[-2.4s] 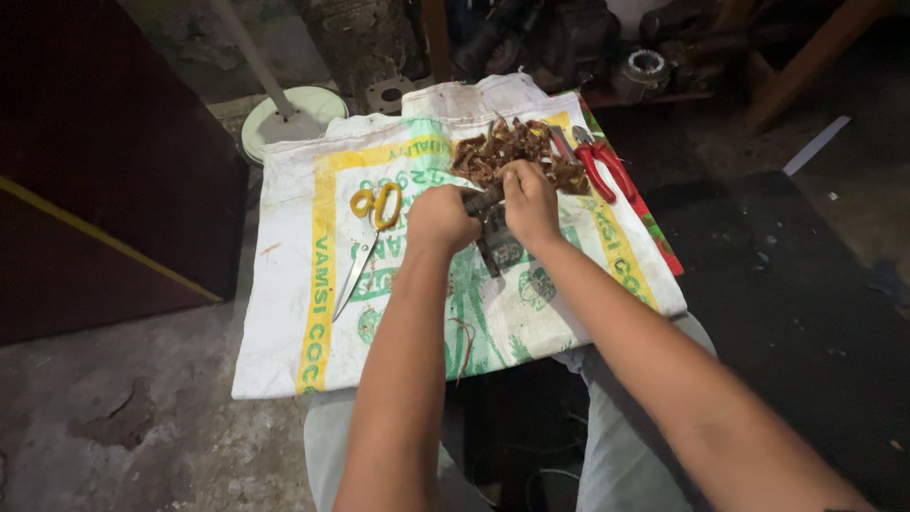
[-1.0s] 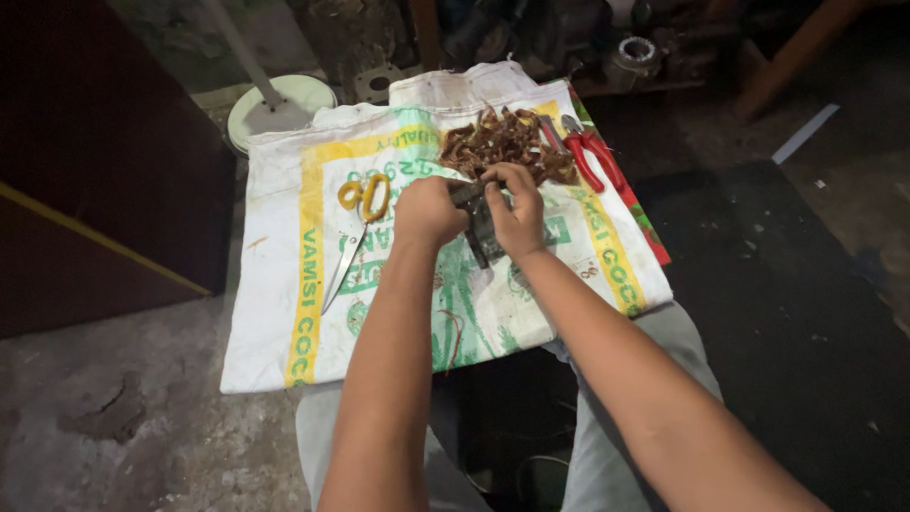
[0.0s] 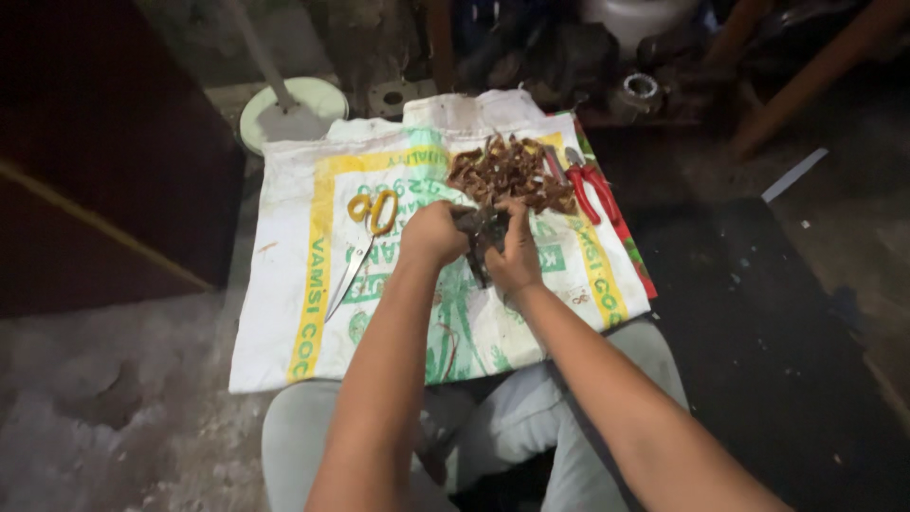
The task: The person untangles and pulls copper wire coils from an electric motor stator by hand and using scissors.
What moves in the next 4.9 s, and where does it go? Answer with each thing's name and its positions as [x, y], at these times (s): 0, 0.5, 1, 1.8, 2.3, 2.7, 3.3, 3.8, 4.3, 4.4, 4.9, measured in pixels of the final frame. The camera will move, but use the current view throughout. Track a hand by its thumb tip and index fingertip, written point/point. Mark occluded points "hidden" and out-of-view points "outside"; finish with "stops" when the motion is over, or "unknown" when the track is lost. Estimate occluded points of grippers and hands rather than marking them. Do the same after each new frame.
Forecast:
dark metal motor stator: [481, 232] [478, 225] [470, 225] [468, 226] [473, 200] [466, 211] [468, 212] [465, 217] [467, 214] [467, 210] [471, 207]
left hand: [461, 239]/[467, 214] [460, 233]/[468, 212] [456, 235]/[459, 214] [464, 234]/[462, 219] [465, 204]/[457, 194] [458, 215]/[457, 198] [453, 224]/[456, 201] [465, 225]/[455, 211] [460, 218]/[459, 201] [458, 218]/[461, 202] [463, 215]/[472, 192]
right hand: [490, 242]/[500, 202] [487, 240]/[498, 201] [475, 243]/[481, 211] [479, 234]/[481, 204] [487, 211]/[488, 179] [477, 221]/[476, 190] [486, 217]/[486, 191] [481, 215]/[471, 201] [485, 215]/[474, 194] [488, 208]/[477, 191] [489, 208]/[481, 181]

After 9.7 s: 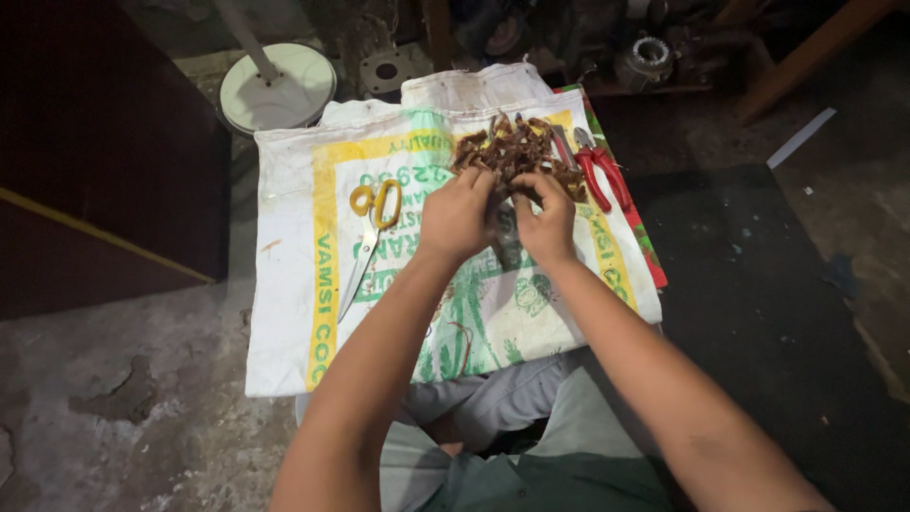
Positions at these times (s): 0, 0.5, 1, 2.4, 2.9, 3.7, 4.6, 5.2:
left hand: [488, 214]/[488, 186] [477, 224]/[484, 183] [480, 234]/[489, 186] [484, 221]/[480, 202] stops
right hand: [520, 195]/[518, 182] [499, 196]/[500, 194] [501, 194]/[510, 203] [484, 186]/[496, 193] [500, 178]/[503, 176] [505, 186]/[503, 179] [512, 165]/[513, 169] [516, 174]/[510, 181]

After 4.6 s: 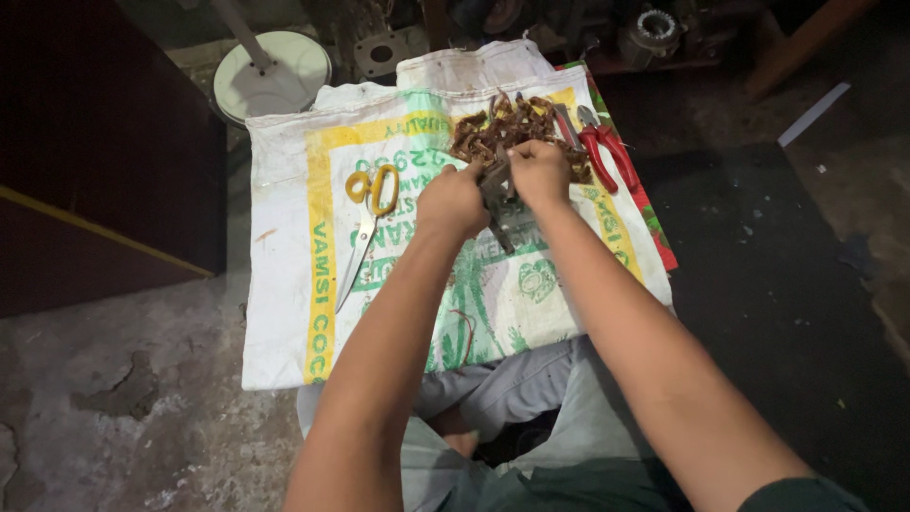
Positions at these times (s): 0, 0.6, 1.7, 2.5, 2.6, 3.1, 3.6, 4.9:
dark metal motor stator: [495, 193] [498, 191] [494, 183] [486, 189] [480, 186] [481, 175] [498, 185] [498, 160]
left hand: [478, 212]/[479, 167] [483, 211]/[483, 160] [484, 212]/[478, 159] [485, 195]/[472, 178] [483, 189]/[471, 179] [492, 170]/[474, 131] [491, 158]/[489, 169] [506, 163]/[492, 150]
right hand: [509, 147]/[511, 151] [513, 155]/[507, 163] [504, 154]/[497, 145] [494, 203]/[478, 174] [486, 207]/[481, 174] [498, 190]/[493, 160] [503, 197]/[503, 159] [502, 196]/[513, 116]

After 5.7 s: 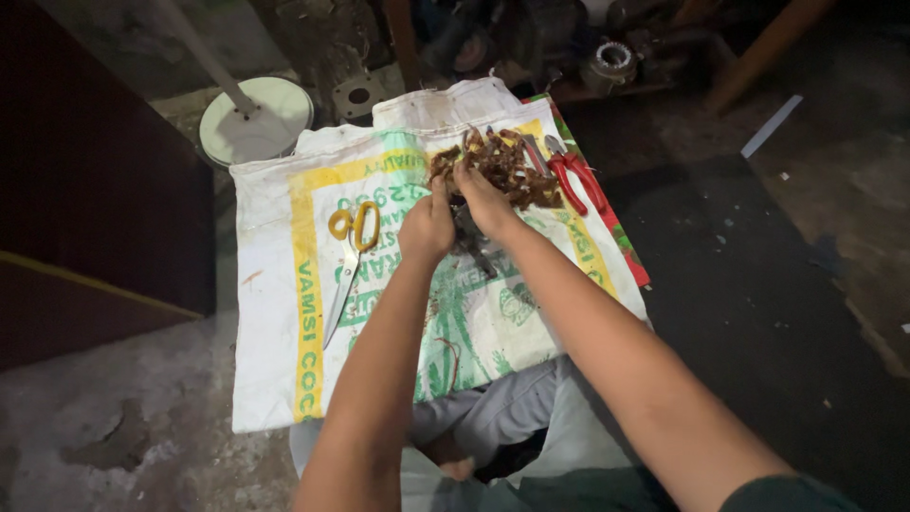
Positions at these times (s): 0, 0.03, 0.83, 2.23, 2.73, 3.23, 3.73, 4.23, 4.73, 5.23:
left hand: [439, 183]/[443, 208] [438, 182]/[444, 208] [450, 181]/[449, 200] [453, 180]/[451, 200] [449, 182]/[451, 199] [451, 185]/[449, 204] [453, 185]/[450, 199] [446, 175]/[448, 192] stops
right hand: [458, 168]/[453, 170] [459, 164]/[453, 170] [452, 203]/[465, 187] [456, 195]/[467, 179] [451, 192]/[462, 180] [448, 188]/[458, 175] [450, 187]/[463, 175] [455, 170]/[458, 162] [448, 175]/[457, 159] [480, 185]/[460, 177]

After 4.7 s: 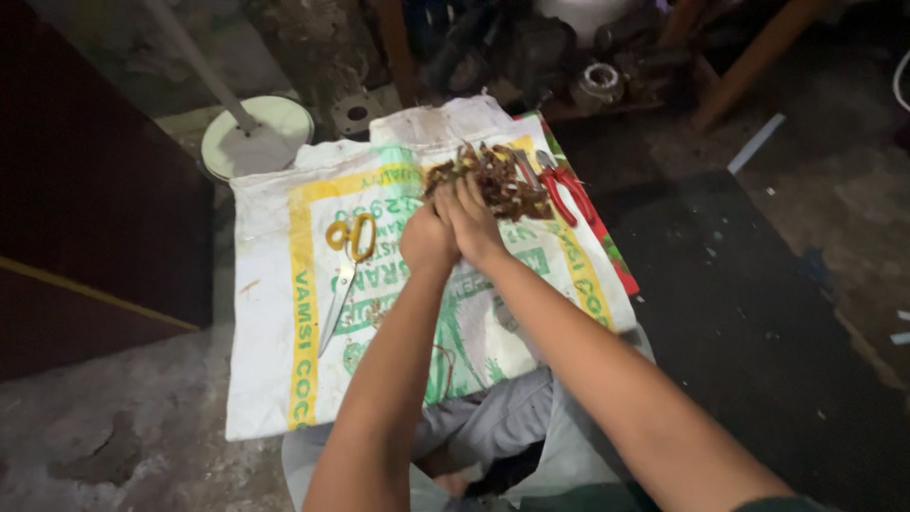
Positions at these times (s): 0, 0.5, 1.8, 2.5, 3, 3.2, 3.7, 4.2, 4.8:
dark metal motor stator: [449, 223] [472, 223] [494, 210] [459, 227] [473, 223] [471, 223] [474, 222] [472, 222] [472, 233]
left hand: [444, 190]/[444, 204] [441, 189]/[447, 200] [469, 195]/[460, 205] [449, 205]/[445, 208] [450, 203]/[449, 204] [448, 203]/[448, 199] [450, 210]/[450, 208] stops
right hand: [447, 184]/[455, 169] [477, 194]/[457, 188] [539, 189]/[518, 181] [458, 196]/[462, 195] [454, 184]/[467, 186] [452, 189]/[466, 189] [492, 214]/[486, 199] [489, 198]/[492, 194] [450, 181]/[462, 195]

